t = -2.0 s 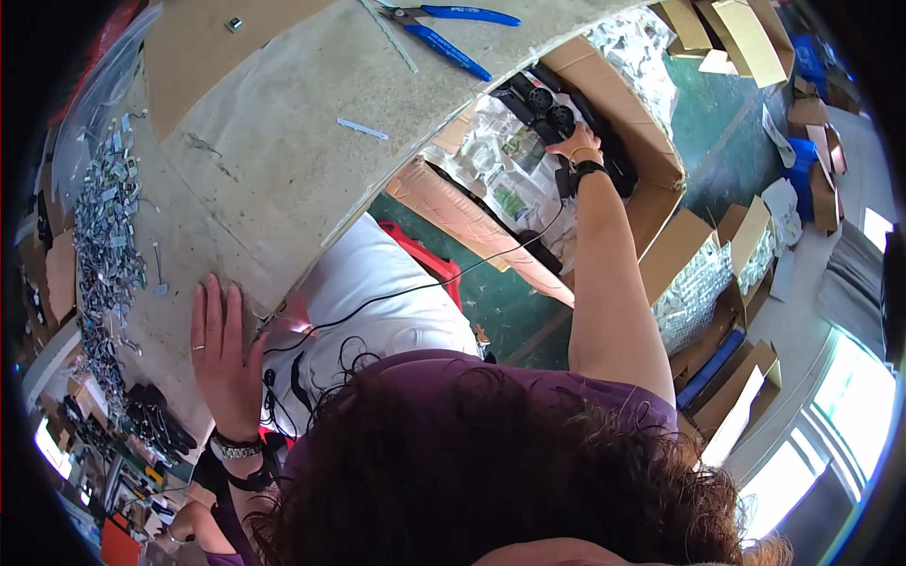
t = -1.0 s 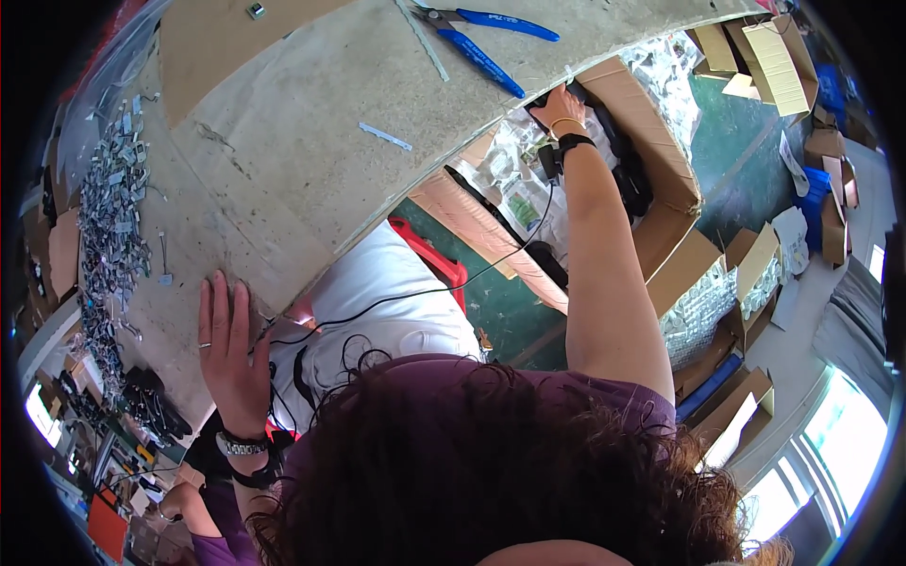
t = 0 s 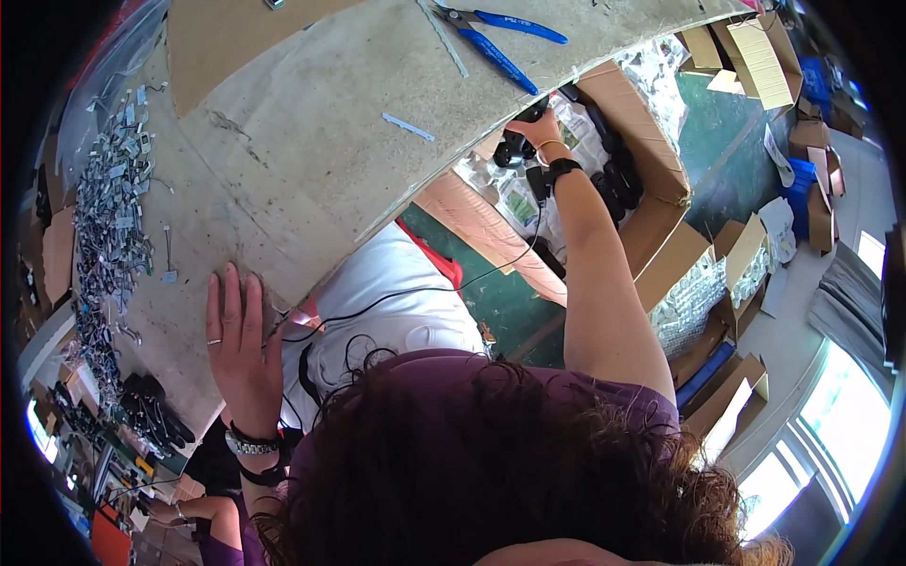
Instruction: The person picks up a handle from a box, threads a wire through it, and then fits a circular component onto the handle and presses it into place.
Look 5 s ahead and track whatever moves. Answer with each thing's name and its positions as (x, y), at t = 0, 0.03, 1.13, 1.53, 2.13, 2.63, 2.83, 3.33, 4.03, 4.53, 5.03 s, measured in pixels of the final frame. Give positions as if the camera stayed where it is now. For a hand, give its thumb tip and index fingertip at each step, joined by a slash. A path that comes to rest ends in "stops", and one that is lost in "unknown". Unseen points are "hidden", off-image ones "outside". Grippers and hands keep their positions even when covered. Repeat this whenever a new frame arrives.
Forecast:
bunch of black fan handles: (520, 134) (521, 135) (543, 138) (635, 172) (229, 119) (217, 83) stops
right hand: (505, 125)/(537, 110) (505, 124)/(538, 110) (523, 129)/(535, 128) (653, 181)/(630, 160) (195, 119)/(220, 110) (269, 48)/(300, 3) (628, 66)/(622, 51) (595, 210)/(614, 190) (580, 209)/(593, 188) (557, 242)/(551, 226) (537, 249)/(534, 223)

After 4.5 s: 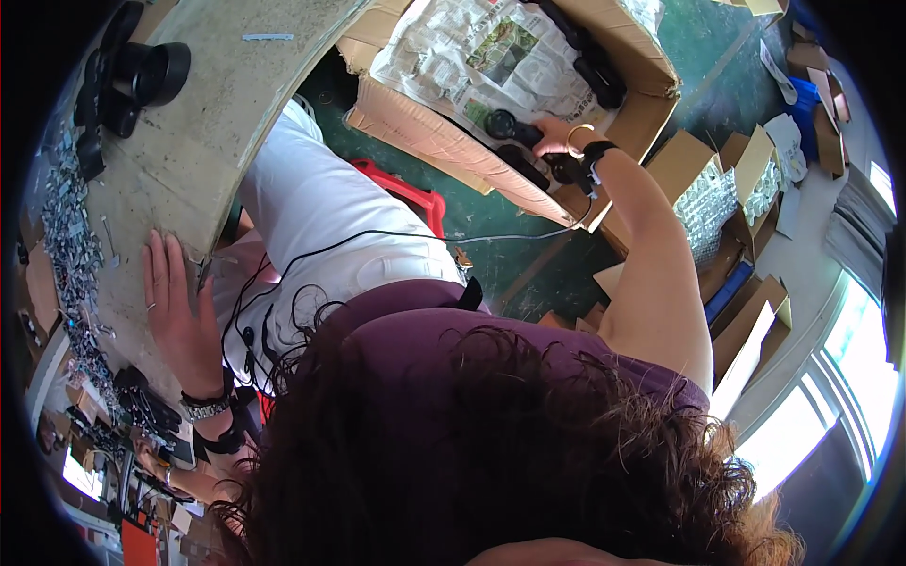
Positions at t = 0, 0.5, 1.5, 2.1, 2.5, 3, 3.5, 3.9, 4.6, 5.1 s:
black fan handle: hidden hidden (190, 100) hidden (192, 13) (144, 322) (134, 340) (136, 335) (141, 344) (144, 314)
wire with small circuit board: (110, 243) (110, 243) (110, 243) (110, 243) (110, 243) (110, 243) (110, 243) (119, 251) (148, 312) (130, 343)
left hand: (199, 278)/(171, 235) (202, 275)/(173, 231) (221, 285)/(181, 248) (211, 250)/(158, 214) (225, 256)/(188, 219) (144, 328)/(151, 302) (133, 341)/(138, 320) (143, 332)/(143, 314) (151, 342)/(148, 323) (168, 329)/(171, 316)
right hand: (536, 151)/(528, 137) (517, 163)/(510, 137) (171, 38)/(186, 26) unknown

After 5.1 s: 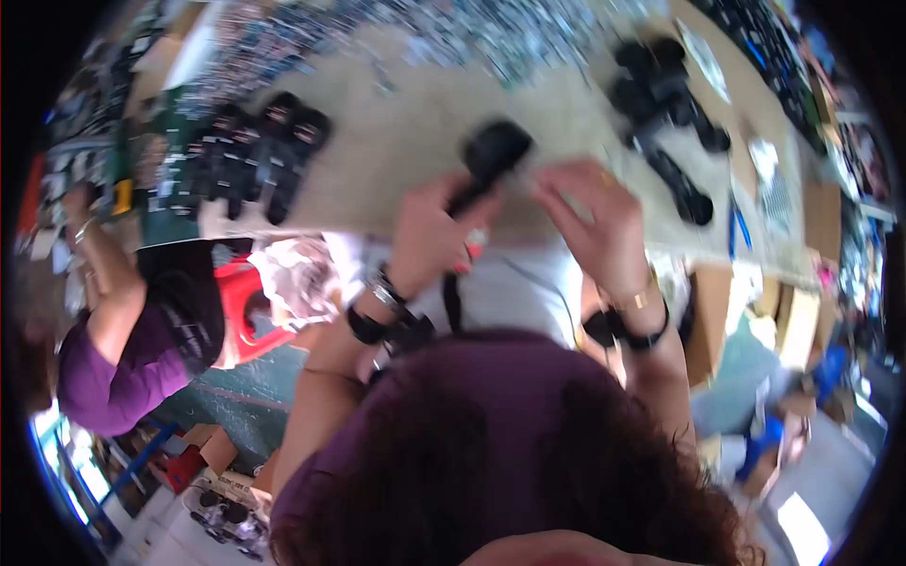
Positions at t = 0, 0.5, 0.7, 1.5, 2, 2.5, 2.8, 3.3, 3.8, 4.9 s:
black fan handle: (484, 167) (496, 172) (556, 224) (529, 177) (409, 137) (418, 150) (425, 149) (418, 150) (421, 152) (445, 154)
wire with small circuit board: (529, 184) (599, 170) (589, 139) (592, 121) (545, 146) (519, 184) (505, 185) (481, 193) (464, 201) (507, 180)
left hand: (498, 212)/(489, 204) (511, 213)/(508, 201) (534, 242)/(539, 203) (542, 213)/(555, 191) (411, 149)/(433, 138) (416, 159)/(436, 147) (432, 163)/(442, 143) (444, 171)/(441, 145) (447, 174)/(439, 148) (487, 192)/(470, 149)
right hand: (550, 200)/(548, 186) (606, 181)/(613, 171) (612, 159)/(617, 148) (610, 140)/(615, 139) (574, 173)/(587, 156) (536, 206)/(550, 187) (525, 206)/(532, 190) (508, 219)/(508, 211) (488, 236)/(484, 227) (514, 195)/(518, 174)

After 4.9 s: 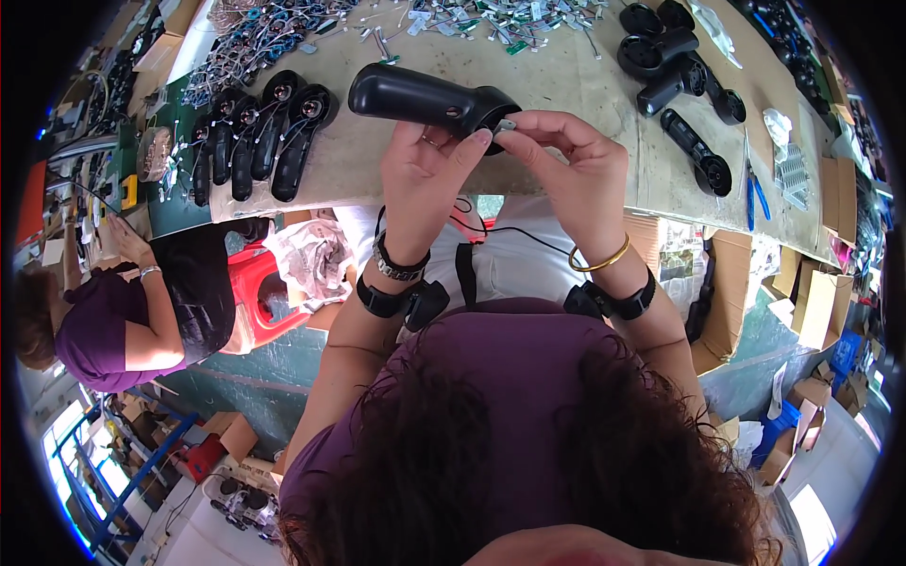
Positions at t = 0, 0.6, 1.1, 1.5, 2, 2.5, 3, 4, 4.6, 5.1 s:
black fan handle: (433, 105) (470, 127) (498, 156) (486, 134) (505, 124) (509, 151) stops
small round motor with lead: hidden hidden hidden hidden hidden hidden hidden (482, 90) (530, 120) (529, 119)
left hand: (482, 140)/(460, 98) (490, 153)/(485, 117) (490, 156)/(509, 129) (486, 133)/(486, 116) (490, 136)/(497, 125) (413, 19)/(405, 11) outside (480, 99)/(484, 67) (529, 132)/(533, 106) (518, 122)/(511, 86)
right hand: (511, 142)/(514, 120) (520, 135)/(523, 111) (530, 117)/(524, 99) (519, 111)/(525, 91) (538, 103)/(546, 80) (539, 127)/(550, 99) (537, 126)/(547, 98) (550, 123)/(547, 94) stops

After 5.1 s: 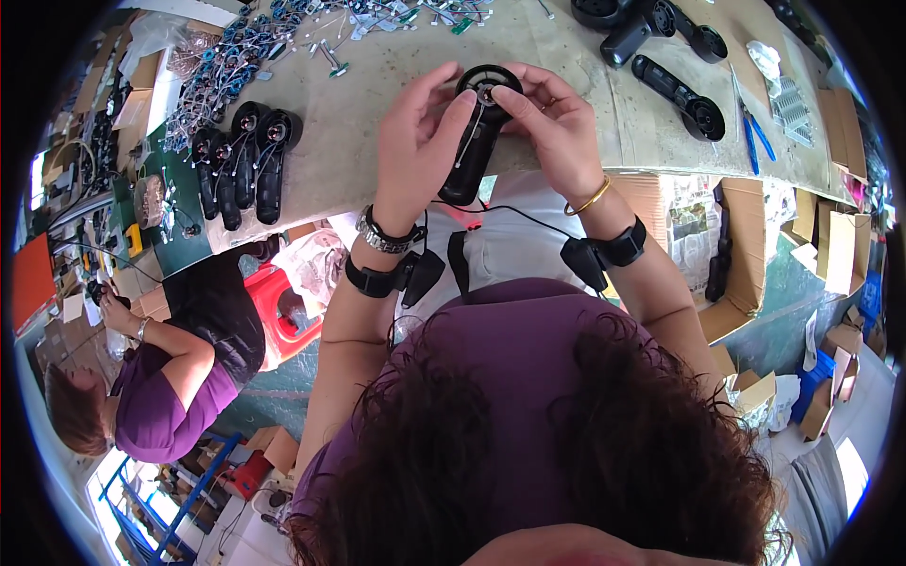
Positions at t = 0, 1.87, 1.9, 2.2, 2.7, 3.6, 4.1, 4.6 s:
small round motor with lead: (486, 96) (490, 100) (490, 100) (493, 105) (496, 109) (497, 122) (496, 122) (493, 113)
left hand: (472, 102)/(460, 67) (485, 99)/(478, 73) (485, 99)/(477, 73) (494, 112)/(476, 78) (500, 122)/(477, 78) (512, 159)/(485, 113) (509, 156)/(476, 100) (489, 165)/(481, 122)
right hand: (505, 93)/(502, 69) (505, 103)/(504, 71) (503, 104)/(504, 71) (500, 110)/(502, 72) (501, 114)/(506, 75) (498, 132)/(505, 88) (496, 127)/(510, 90) (510, 117)/(523, 83)

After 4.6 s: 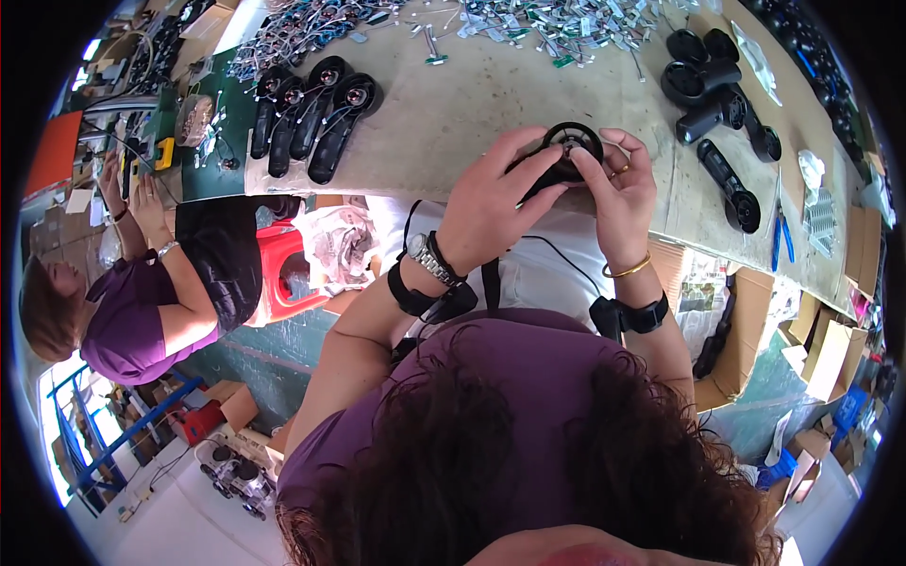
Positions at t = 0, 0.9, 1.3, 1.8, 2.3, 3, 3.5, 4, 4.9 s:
black fan handle: (553, 163) (361, 120) (369, 121) stops
black fan handle: (729, 187) (729, 187) (716, 166) (745, 174) (556, 158) (489, 137) (480, 134) (488, 130) (470, 118)
small round motor with lead: (571, 146) (390, 98) stops
wire with small circuit board: hidden hidden hidden hidden hidden hidden hidden (585, 27) (543, 150)
left hand: (552, 191)/(559, 150) (381, 132)/(379, 115) (427, 133)/(431, 112) (522, 151)/(528, 134) (550, 124)/(578, 142) (499, 116)/(497, 114) (496, 134)/(492, 133) (505, 128)/(497, 121) (505, 130)/(480, 102)
right hand: (583, 154)/(602, 128) (599, 158)/(598, 152) (719, 172)/(733, 159) (730, 183)/(742, 159) (578, 209)/(556, 187) (628, 81)/(630, 69) (568, 77)/(563, 64) (591, 39)/(586, 27) (571, 162)/(557, 148)

